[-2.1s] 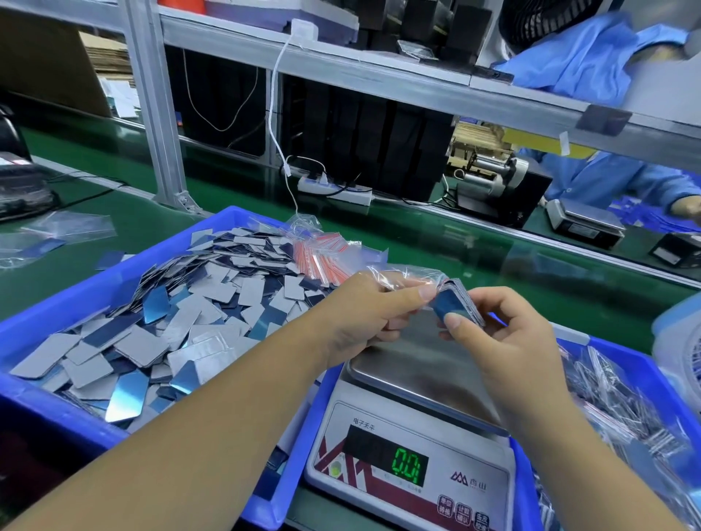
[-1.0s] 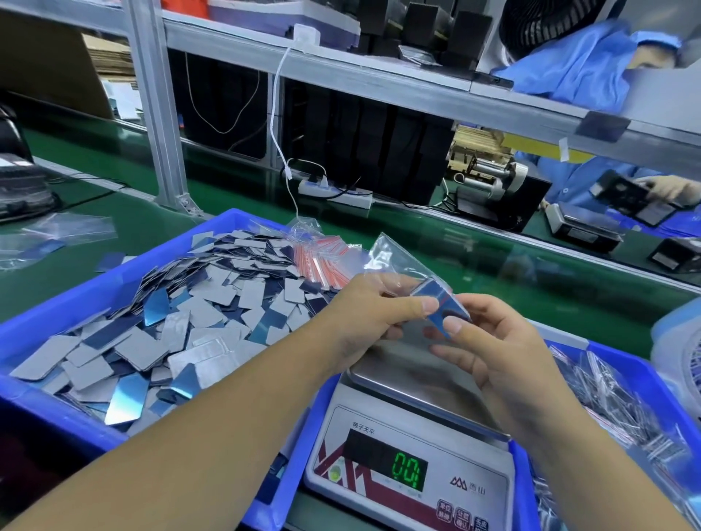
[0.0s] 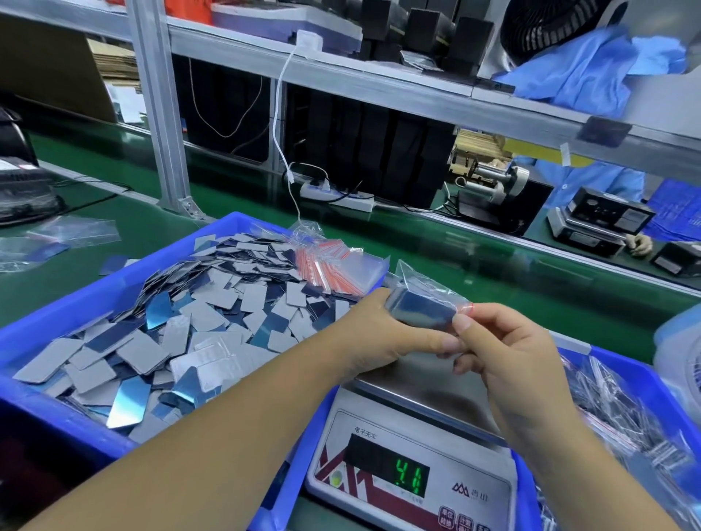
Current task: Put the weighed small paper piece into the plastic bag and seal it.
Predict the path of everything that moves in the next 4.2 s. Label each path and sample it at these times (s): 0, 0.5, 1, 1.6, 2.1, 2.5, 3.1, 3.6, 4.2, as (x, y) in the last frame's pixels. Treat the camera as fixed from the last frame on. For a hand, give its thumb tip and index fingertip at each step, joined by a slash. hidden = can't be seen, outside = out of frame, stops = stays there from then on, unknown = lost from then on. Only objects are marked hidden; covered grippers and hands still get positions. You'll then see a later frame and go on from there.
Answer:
clear zip bag: (425, 299) (434, 320) (429, 333) (431, 341) (437, 341) (437, 342) (436, 352) stops
stack of small blue and grey pieces: (421, 308) (434, 329) (424, 348) (430, 352) (437, 348) (437, 350) (436, 358) stops
left hand: (457, 342)/(445, 315) (432, 342)/(449, 317) (437, 332)/(444, 321) (443, 334)/(445, 320) (431, 317)/(426, 315) (429, 316)/(426, 316) (440, 327)/(440, 328) (441, 329)/(438, 327) (441, 332)/(440, 333)
right hand: (454, 321)/(454, 321) (453, 325)/(455, 311) (455, 326)/(458, 320) (456, 324)/(465, 309) (460, 321)/(487, 305) (458, 326)/(487, 314) (444, 332)/(466, 310) (447, 331)/(470, 307) (446, 333)/(467, 313)

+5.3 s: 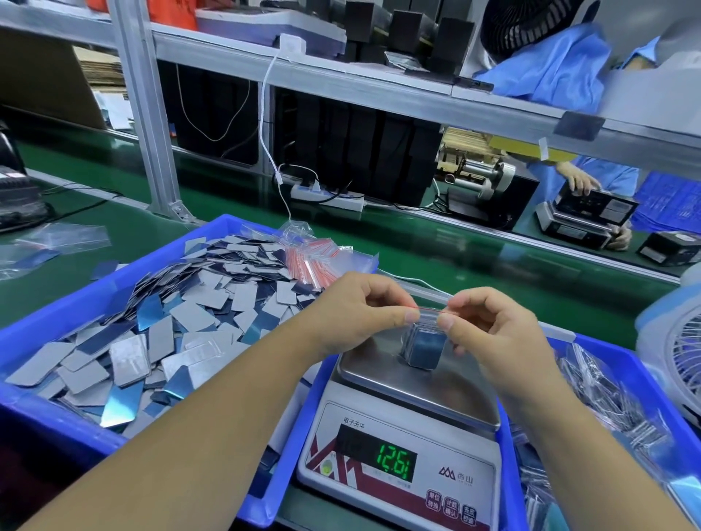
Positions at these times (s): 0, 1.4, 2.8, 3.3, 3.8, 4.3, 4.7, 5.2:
clear zip bag: (424, 340) (424, 345) (420, 350) (423, 352) (446, 320) (439, 332) (425, 343) (424, 350)
stack of small blue and grey pieces: (424, 348) (424, 347) (421, 356) (423, 352) (443, 321) (438, 334) (424, 345) (424, 349)
left hand: (418, 314)/(420, 312) (398, 334)/(412, 330) (427, 351)/(416, 315) (431, 376)/(424, 325) (451, 351)/(455, 292) (446, 363)/(457, 296) (437, 373)/(430, 316) (420, 309)/(417, 316)
right hand: (436, 321)/(446, 311) (447, 335)/(426, 324) (447, 339)/(435, 336) (444, 333)/(436, 327) (453, 309)/(421, 301) (431, 328)/(422, 304) (426, 332)/(440, 312) (449, 334)/(447, 331)

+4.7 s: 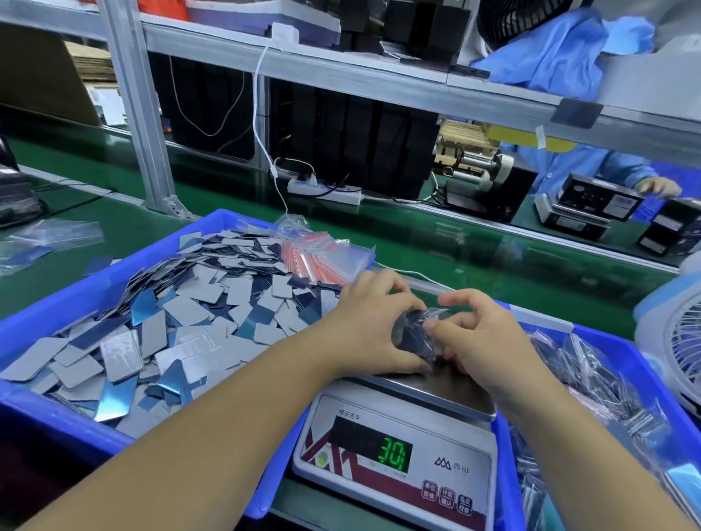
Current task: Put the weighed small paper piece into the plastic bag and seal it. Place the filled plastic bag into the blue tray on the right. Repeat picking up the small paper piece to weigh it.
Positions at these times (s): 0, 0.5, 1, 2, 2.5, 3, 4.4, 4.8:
clear zip bag: (421, 334) (419, 341) (419, 341) (551, 317) hidden hidden hidden hidden
stack of small blue and grey pieces: (419, 336) (420, 341) (420, 341) (556, 322) hidden hidden hidden hidden
bunch of small blue and grey pieces: hidden hidden hidden hidden hidden hidden (195, 352) (241, 294)
left hand: (433, 364)/(426, 308) (415, 300)/(412, 307) (401, 282)/(381, 309) (411, 304)/(389, 327) (400, 293)/(383, 318) (238, 218)/(233, 246) (242, 225)/(236, 252) (233, 217)/(236, 241)
right hand: (422, 323)/(435, 303) (445, 326)/(443, 322) (443, 323)/(441, 322) (545, 324)/(546, 299) (546, 352)/(540, 347) (316, 320)/(324, 323) (190, 365)/(212, 337) (254, 293)/(268, 284)

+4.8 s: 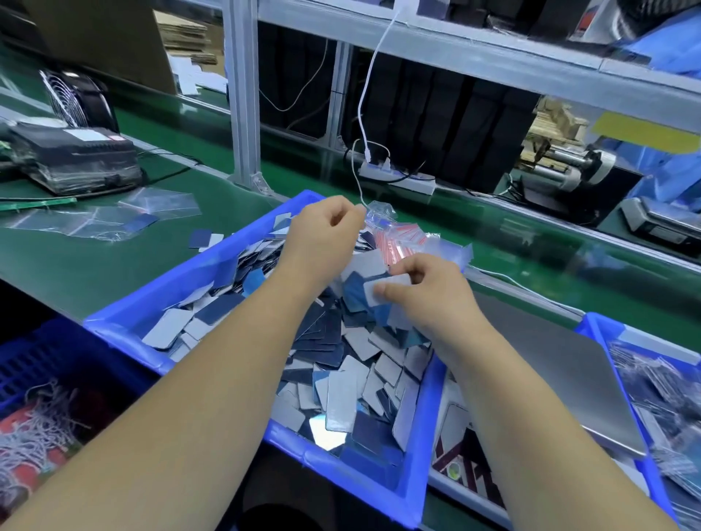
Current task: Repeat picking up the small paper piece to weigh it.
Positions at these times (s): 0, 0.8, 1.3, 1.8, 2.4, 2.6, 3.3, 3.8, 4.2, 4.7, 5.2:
bunch of small blue and grey pieces: (377, 290) (491, 289) (560, 344) (555, 363) (555, 363) (555, 363) (555, 363) (555, 363) (555, 363) (554, 363) (563, 365)
small blue rectangular piece: hidden hidden hidden hidden hidden hidden (532, 347) (465, 279) hidden hidden hidden
left hand: (362, 207)/(359, 231) (469, 257)/(475, 240) (528, 317)/(505, 320) (471, 272)/(479, 281) (463, 286)/(475, 291) (504, 294)/(498, 299) (524, 331)/(527, 321) (464, 266)/(466, 256) (431, 265)/(440, 267) (518, 322)/(508, 303) (538, 352)/(517, 336)
right hand: (373, 287)/(389, 279) (487, 267)/(493, 265) (551, 332)/(560, 326) (570, 331)/(568, 340) (562, 337)/(570, 346) (547, 341)/(560, 345) (560, 327)/(563, 338) (561, 331)/(559, 343) (559, 335)/(559, 347) (553, 357)/(566, 357) (584, 336)/(600, 334)

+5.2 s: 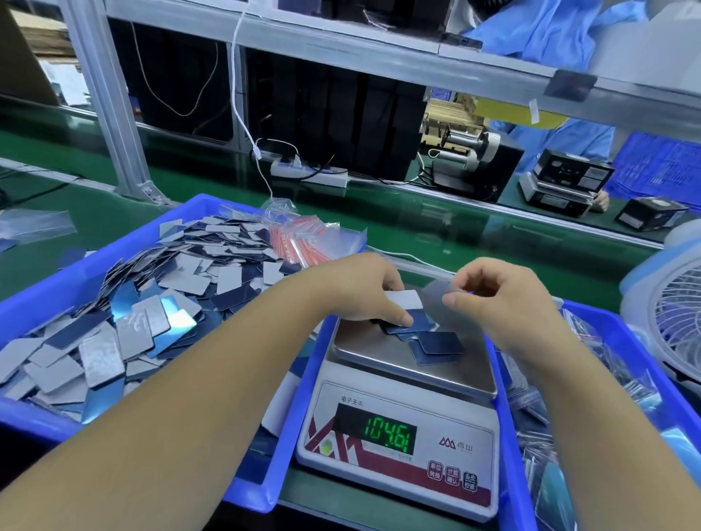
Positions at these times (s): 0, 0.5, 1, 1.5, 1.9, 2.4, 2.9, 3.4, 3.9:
bunch of small blue and grey pieces: (419, 326) (417, 328) (415, 330) (423, 337) (412, 320) (418, 327) (421, 324) (425, 303) (429, 299)
left hand: (410, 319)/(396, 307) (414, 292)/(383, 305) (411, 305)/(396, 301) (415, 294)/(389, 314) (403, 343)/(396, 314) (396, 341)/(413, 304) (406, 339)/(419, 294) (403, 317)/(440, 269) (396, 316)/(439, 263)
right hand: (444, 297)/(451, 293) (434, 311)/(440, 310) (427, 361)/(447, 344) (434, 356)/(453, 355) (405, 315)/(416, 315) (405, 333)/(435, 333) (405, 337)/(424, 310) (408, 322)/(413, 298) (411, 321)/(423, 287)

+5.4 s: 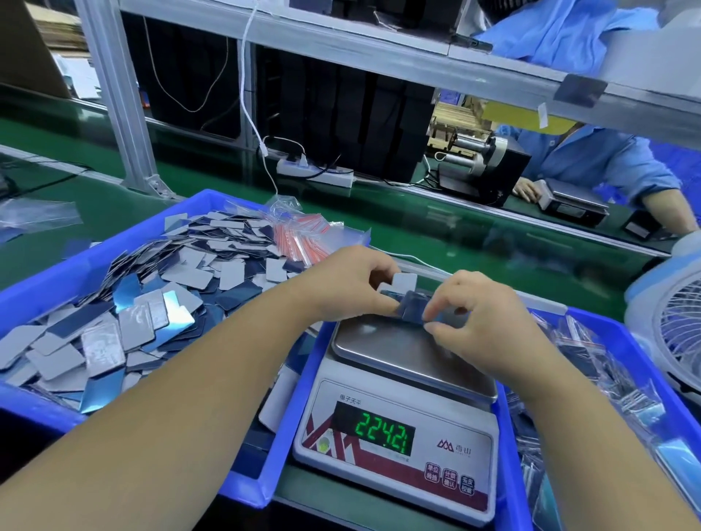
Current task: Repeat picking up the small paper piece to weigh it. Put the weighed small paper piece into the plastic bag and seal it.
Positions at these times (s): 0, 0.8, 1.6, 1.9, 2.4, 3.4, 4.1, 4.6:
bunch of small blue and grey pieces: (412, 303) (418, 308) (417, 307) (427, 311) (436, 299) (422, 322) stops
clear zip bag: hidden hidden hidden hidden hidden (344, 241) (331, 240) (378, 260)
left hand: (401, 306)/(398, 296) (390, 318)/(422, 301) (378, 284)/(392, 293) (395, 324)/(421, 269) (409, 319)/(429, 258) (325, 249)/(346, 235) (323, 267)/(332, 281) (380, 238)/(389, 245)
right hand: (428, 325)/(423, 319) (422, 318)/(418, 303) (414, 316)/(415, 305) (419, 314)/(415, 302) (418, 305)/(417, 291) (425, 317)/(427, 320) (437, 293)/(436, 300) (447, 281)/(444, 281)

